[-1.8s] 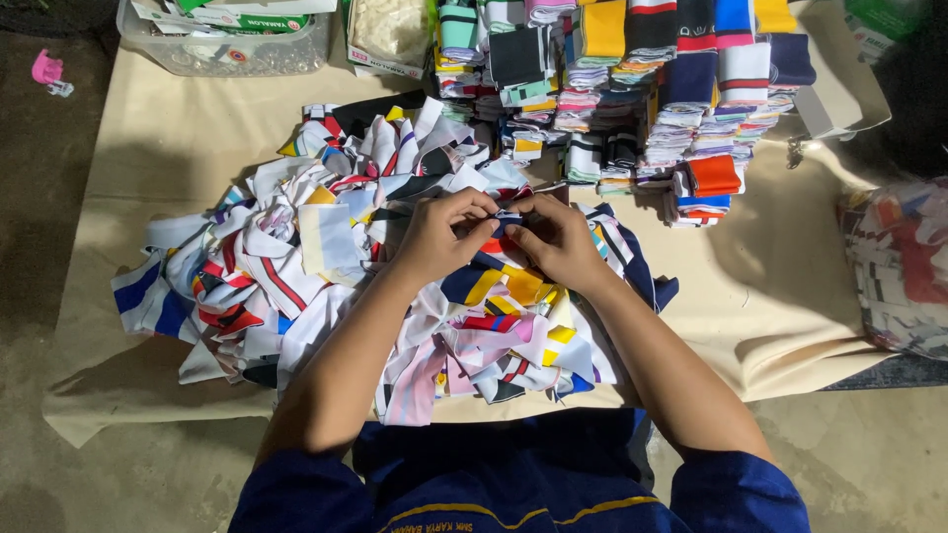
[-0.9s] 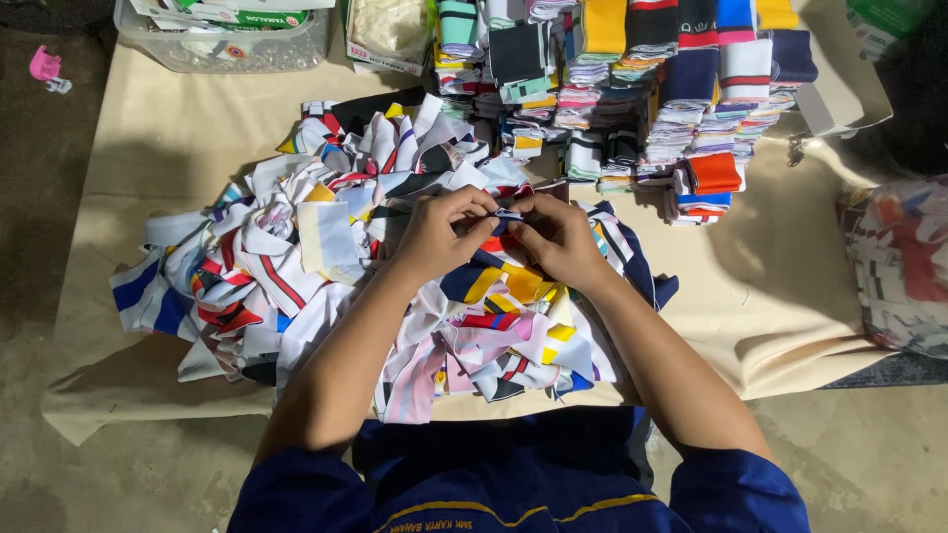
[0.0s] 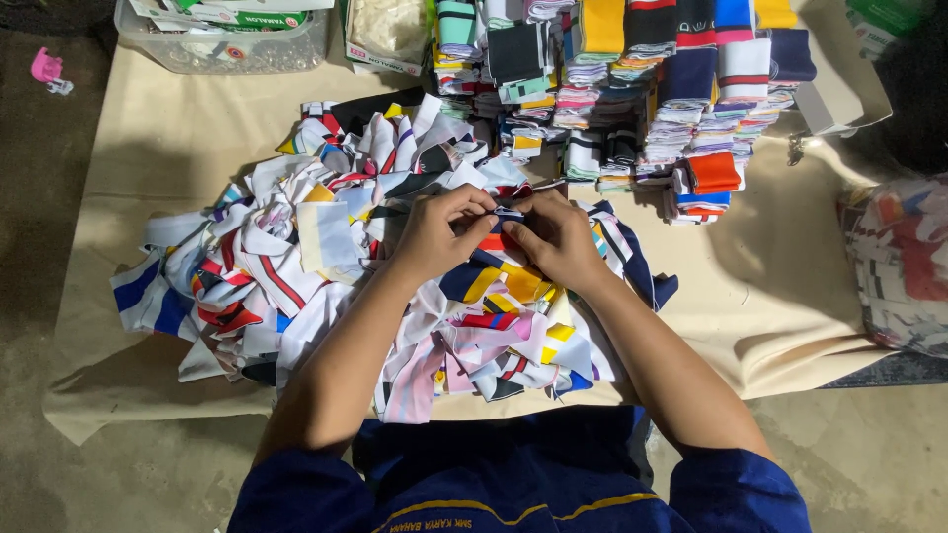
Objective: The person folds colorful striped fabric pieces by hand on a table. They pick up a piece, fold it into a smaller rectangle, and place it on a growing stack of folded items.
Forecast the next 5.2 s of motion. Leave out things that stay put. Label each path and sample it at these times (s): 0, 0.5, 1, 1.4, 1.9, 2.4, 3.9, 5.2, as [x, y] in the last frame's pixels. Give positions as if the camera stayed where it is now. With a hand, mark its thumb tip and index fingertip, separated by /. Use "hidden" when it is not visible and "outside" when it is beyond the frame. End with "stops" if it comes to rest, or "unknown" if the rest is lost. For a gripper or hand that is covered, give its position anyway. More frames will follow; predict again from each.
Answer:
right hand: [512, 227]/[512, 212] [512, 222]/[514, 211] [512, 221]/[514, 211] [510, 229]/[511, 216] [508, 231]/[511, 192] [510, 231]/[506, 205] [516, 223]/[515, 202] [522, 228]/[515, 214]

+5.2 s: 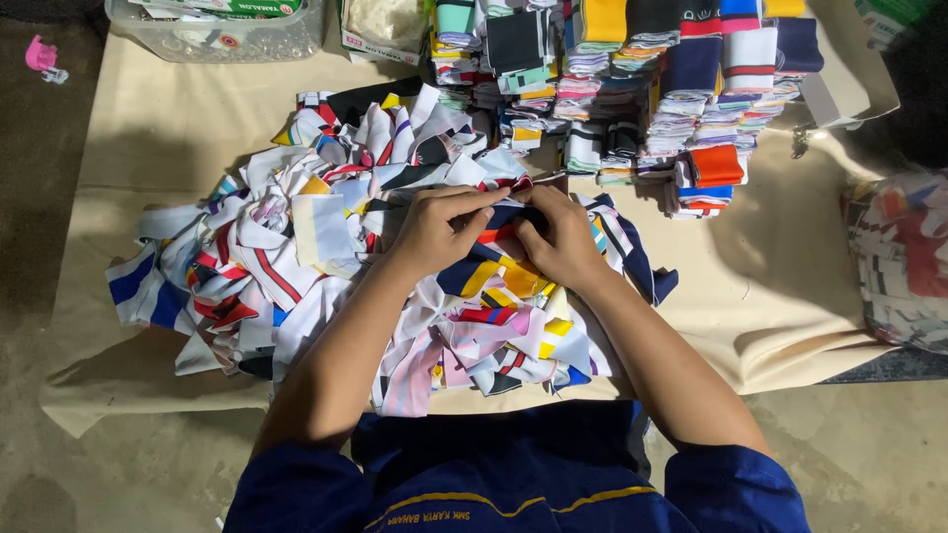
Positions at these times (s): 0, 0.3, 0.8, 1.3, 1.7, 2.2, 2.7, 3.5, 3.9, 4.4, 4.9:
left hand: [492, 205]/[510, 191] [492, 206]/[510, 193] [493, 209]/[502, 201] [485, 198]/[496, 192] [498, 212]/[511, 200] [496, 220]/[514, 210] stops
right hand: [521, 220]/[513, 206] [517, 214]/[511, 204] [516, 215]/[511, 203] [520, 213]/[515, 201] [527, 214]/[520, 200] [530, 204]/[538, 179] [518, 210]/[528, 185] [523, 208]/[516, 195] [513, 213]/[510, 194] [506, 221]/[508, 195] [498, 226]/[500, 192]

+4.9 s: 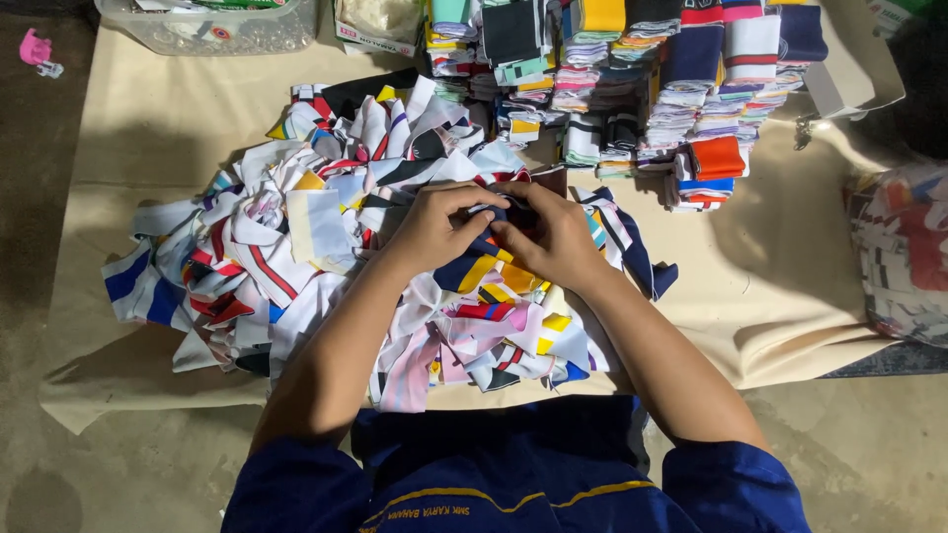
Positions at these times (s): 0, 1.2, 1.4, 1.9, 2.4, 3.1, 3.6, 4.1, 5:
left hand: [492, 208]/[508, 202] [492, 206]/[502, 194] [491, 205]/[501, 194] [491, 205]/[499, 195] [487, 207]/[500, 187] [494, 205]/[498, 189] [492, 199]/[502, 190] [493, 208]/[489, 192] [487, 206]/[491, 196]
right hand: [496, 221]/[498, 186] [517, 208]/[509, 195] [519, 205]/[510, 193] [517, 206]/[509, 194] [527, 204]/[523, 192] [530, 210]/[516, 193] [513, 219]/[510, 212] [508, 210]/[506, 198] [515, 205]/[502, 194]

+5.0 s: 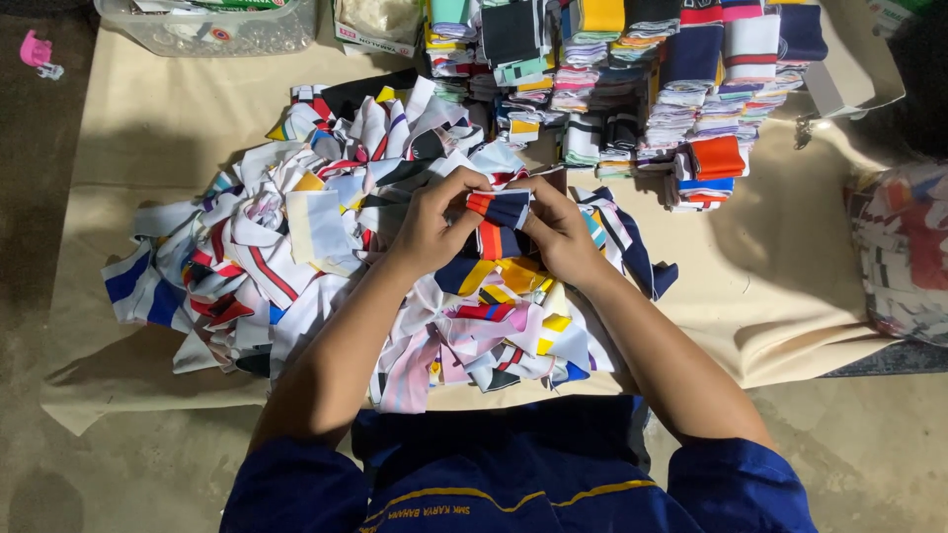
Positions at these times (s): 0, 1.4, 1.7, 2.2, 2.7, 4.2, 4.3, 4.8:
right hand: [514, 203]/[501, 192] [529, 200]/[509, 207] [526, 202]/[505, 209] [521, 209]/[497, 216] [524, 212]/[496, 209] [520, 200]/[505, 202] [519, 201]/[506, 200] [520, 202]/[501, 209]

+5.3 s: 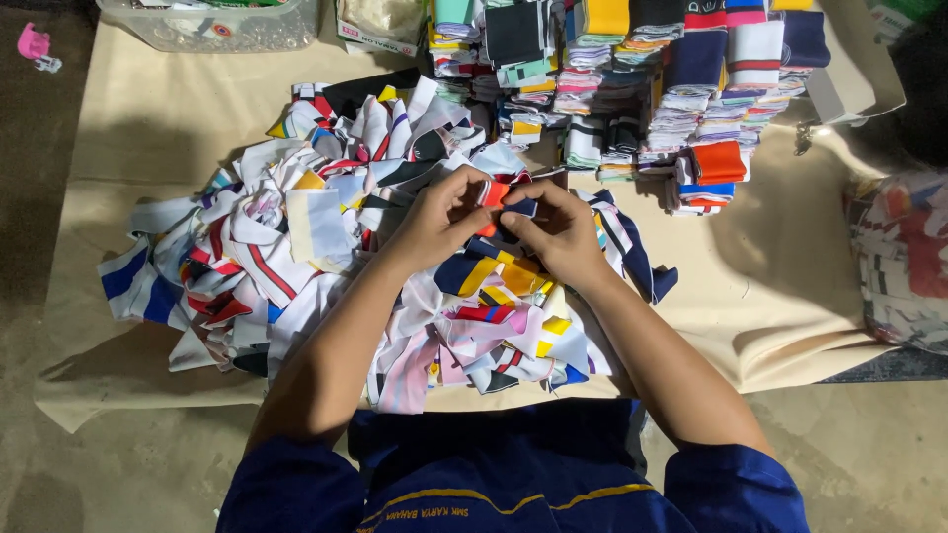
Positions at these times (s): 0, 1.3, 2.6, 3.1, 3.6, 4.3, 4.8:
navy fabric piece with orange stripe: [504, 207] [499, 209] [504, 220] [506, 219] [533, 206] [518, 197] [515, 204]
left hand: [493, 210]/[496, 193] [495, 207]/[494, 197] [502, 221]/[510, 207] [505, 228]/[501, 225] [528, 221]/[524, 205] [528, 194]/[521, 199] [508, 193]/[509, 179]
right hand: [506, 215]/[505, 196] [499, 223]/[506, 179] [524, 220]/[518, 210] [533, 212]/[526, 203] [564, 196]/[549, 186] [538, 189]/[538, 168] [526, 189]/[520, 191]

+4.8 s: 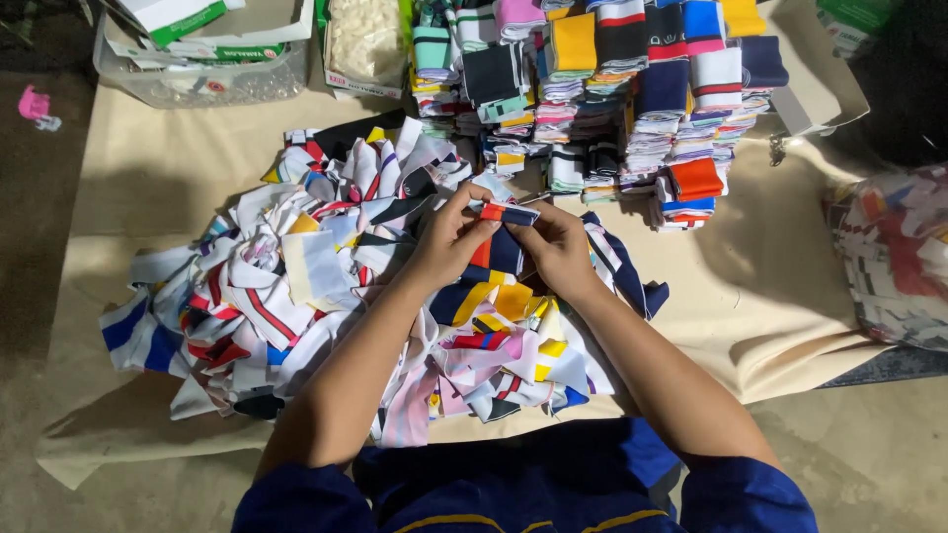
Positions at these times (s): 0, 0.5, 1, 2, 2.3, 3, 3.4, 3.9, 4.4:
navy fabric piece with orange stripe: [501, 234] [506, 239] [501, 235] [504, 231] [503, 228] [509, 220] [503, 216] [519, 201] [709, 180]
left hand: [493, 224]/[493, 211] [493, 224]/[489, 215] [488, 222]/[482, 212] [486, 222]/[488, 208] [483, 218]/[486, 215] [503, 217]/[501, 212] [499, 214]/[494, 231] [500, 217]/[481, 245] [511, 221]/[493, 247]
right hand: [511, 218]/[504, 221] [518, 223]/[504, 206] [510, 227]/[497, 198] [524, 226]/[502, 212] [526, 218]/[503, 218] [512, 220]/[509, 208] [516, 216]/[506, 211] [535, 201]/[525, 201] [730, 174]/[722, 171]

